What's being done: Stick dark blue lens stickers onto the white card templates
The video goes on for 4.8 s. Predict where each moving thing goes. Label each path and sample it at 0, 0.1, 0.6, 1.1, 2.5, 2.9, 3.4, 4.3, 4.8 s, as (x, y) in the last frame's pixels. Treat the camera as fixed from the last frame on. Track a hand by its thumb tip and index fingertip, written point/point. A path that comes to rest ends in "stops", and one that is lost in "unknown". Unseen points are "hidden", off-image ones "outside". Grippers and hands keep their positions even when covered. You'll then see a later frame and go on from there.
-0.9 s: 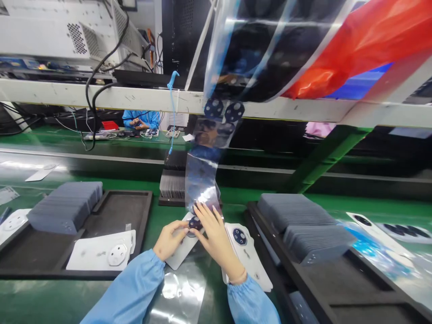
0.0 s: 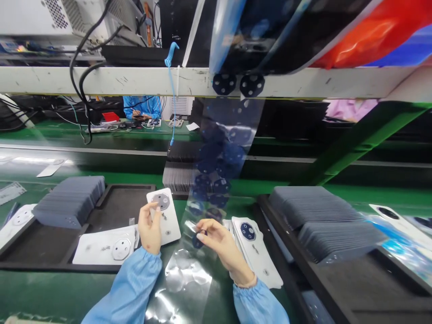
white card template: (164, 217) (163, 216) (199, 240) (205, 243) (206, 243) (205, 241) stops
dark blue round lens sticker: (199, 239) (201, 232) (200, 227) stops
left hand: (159, 208)/(156, 204) (156, 208)/(146, 201) (194, 225)/(187, 216) (199, 230)/(192, 222) (199, 230)/(192, 221) (199, 229)/(191, 219) (199, 229)/(191, 217) (200, 230)/(195, 219) (200, 230)/(194, 220)
right hand: (198, 235)/(203, 232) (201, 231)/(206, 226) (202, 226)/(207, 222) (205, 223)/(211, 229) (204, 224)/(211, 232) stops

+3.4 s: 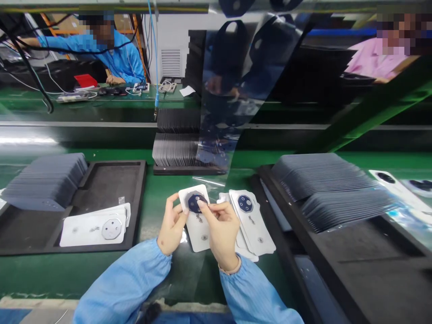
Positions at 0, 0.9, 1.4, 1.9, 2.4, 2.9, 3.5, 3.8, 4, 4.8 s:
white card template: (198, 220) (197, 220) (197, 220) (196, 220) (193, 223) (191, 219) (204, 231) (195, 231) (196, 230) (248, 229)
dark blue round lens sticker: (196, 203) (195, 203) (195, 203) (195, 203) (189, 206) (185, 203) (197, 210) (191, 207) (192, 206) (240, 202)
left hand: (191, 208)/(183, 195) (193, 209)/(187, 197) (192, 209)/(187, 197) (193, 209)/(188, 197) (188, 205)/(182, 204) (183, 203)/(173, 206) (200, 214)/(186, 210) (192, 207)/(183, 200) (189, 206)/(186, 201) (106, 228)/(104, 209)
right hand: (201, 202)/(209, 210) (198, 203)/(206, 208) (198, 203)/(206, 209) (198, 203)/(206, 209) (193, 207)/(197, 211) (190, 205)/(209, 185) (196, 201)/(194, 203) (198, 202)/(190, 200) (191, 212)/(190, 201) (247, 190)/(252, 176)

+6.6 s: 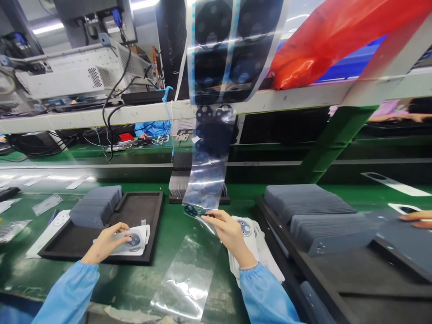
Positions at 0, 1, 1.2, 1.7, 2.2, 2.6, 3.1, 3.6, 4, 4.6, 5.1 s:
white card template: (124, 239) (187, 220) (192, 228) (196, 232) (196, 233) (197, 234) (198, 233) (197, 233) (203, 238) (201, 236) (246, 245)
dark blue round lens sticker: (194, 211) (219, 222) (199, 220) (199, 222) (200, 222) (200, 223) (200, 223) (200, 223) (206, 227) (200, 220) (245, 226)
clear film strip of lens stickers: (210, 162) (213, 147) stops
left hand: (130, 235)/(126, 233) (184, 206)/(186, 210) (187, 212)/(191, 218) (193, 217)/(199, 221) (193, 217)/(200, 220) (194, 217)/(199, 221) (193, 218)/(200, 220) (196, 220)/(198, 222) (206, 227)/(204, 226) (202, 224)/(200, 220) (206, 226)/(204, 223)
right hand: (214, 219)/(201, 219) (221, 218)/(227, 217) (203, 215)/(211, 215) (201, 218)/(209, 218) (202, 218)/(209, 218) (202, 218)/(211, 217) (202, 218)/(211, 217) (202, 220)/(207, 215) (205, 216)/(206, 219) (202, 221)/(203, 208) (250, 220)/(245, 214)

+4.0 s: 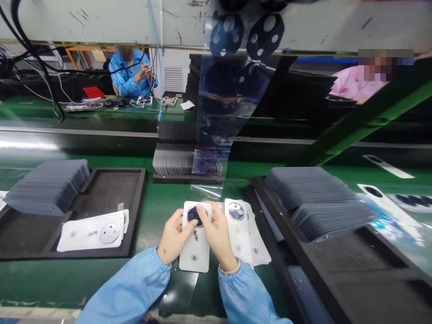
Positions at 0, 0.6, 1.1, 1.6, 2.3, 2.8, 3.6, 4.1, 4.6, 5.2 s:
white card template: (196, 237) (193, 232) (240, 233) (244, 240) stops
dark blue round lens sticker: (197, 216) (190, 207) (237, 209) (239, 213) (241, 218) stops
clear film strip of lens stickers: (226, 108) (226, 108) (226, 108) (224, 127) (217, 180) (202, 160) (206, 140) (207, 141) (213, 143) (207, 132)
left hand: (199, 220)/(194, 216) (194, 216)/(189, 207) (197, 214)/(193, 208) (176, 208)/(173, 200) outside outside (172, 288)/(172, 253) (153, 284)/(160, 258) (177, 214)/(172, 209) (162, 220)/(165, 206)
right hand: (199, 205)/(198, 207) (194, 213)/(195, 194) (247, 206)/(241, 198) (213, 182)/(221, 184) (200, 258)/(207, 251) (187, 250)/(193, 257) (183, 238)/(186, 233) (188, 237)/(190, 231) (190, 228)/(201, 210) (176, 222)/(172, 225)

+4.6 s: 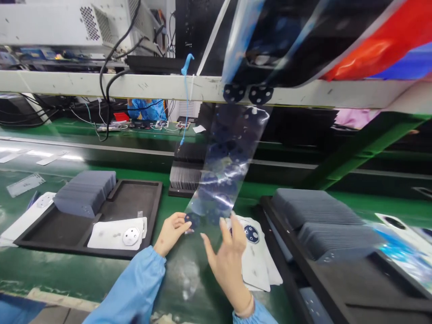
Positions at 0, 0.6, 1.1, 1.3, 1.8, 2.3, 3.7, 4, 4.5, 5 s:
white card template: (116, 235) (116, 235) (119, 236) (118, 234) (183, 235) (200, 238) (199, 238) (200, 239) (199, 234) (205, 246)
dark blue round lens sticker: (192, 221) (188, 223) (189, 237) (192, 234) (206, 223) (201, 223) (201, 225) (201, 225) (194, 223) (202, 232)
clear film strip of lens stickers: (226, 162) (222, 153) (224, 146) stops
left hand: (193, 221)/(188, 217) (180, 224)/(183, 213) (121, 244)/(128, 225) (126, 235)/(122, 226) (184, 216)/(180, 216) (196, 222)/(197, 219) (196, 224)/(199, 220) (198, 225)/(199, 222) (196, 223)/(195, 221) (207, 236)/(201, 227)
right hand: (205, 233)/(216, 216) (192, 228)/(189, 229) (192, 237)/(199, 238) (196, 233)/(201, 234) (207, 223)/(212, 220) (205, 221)/(212, 214) (203, 221)/(210, 214) (203, 221)/(209, 215) (203, 224)/(217, 208) (209, 219)/(209, 218)

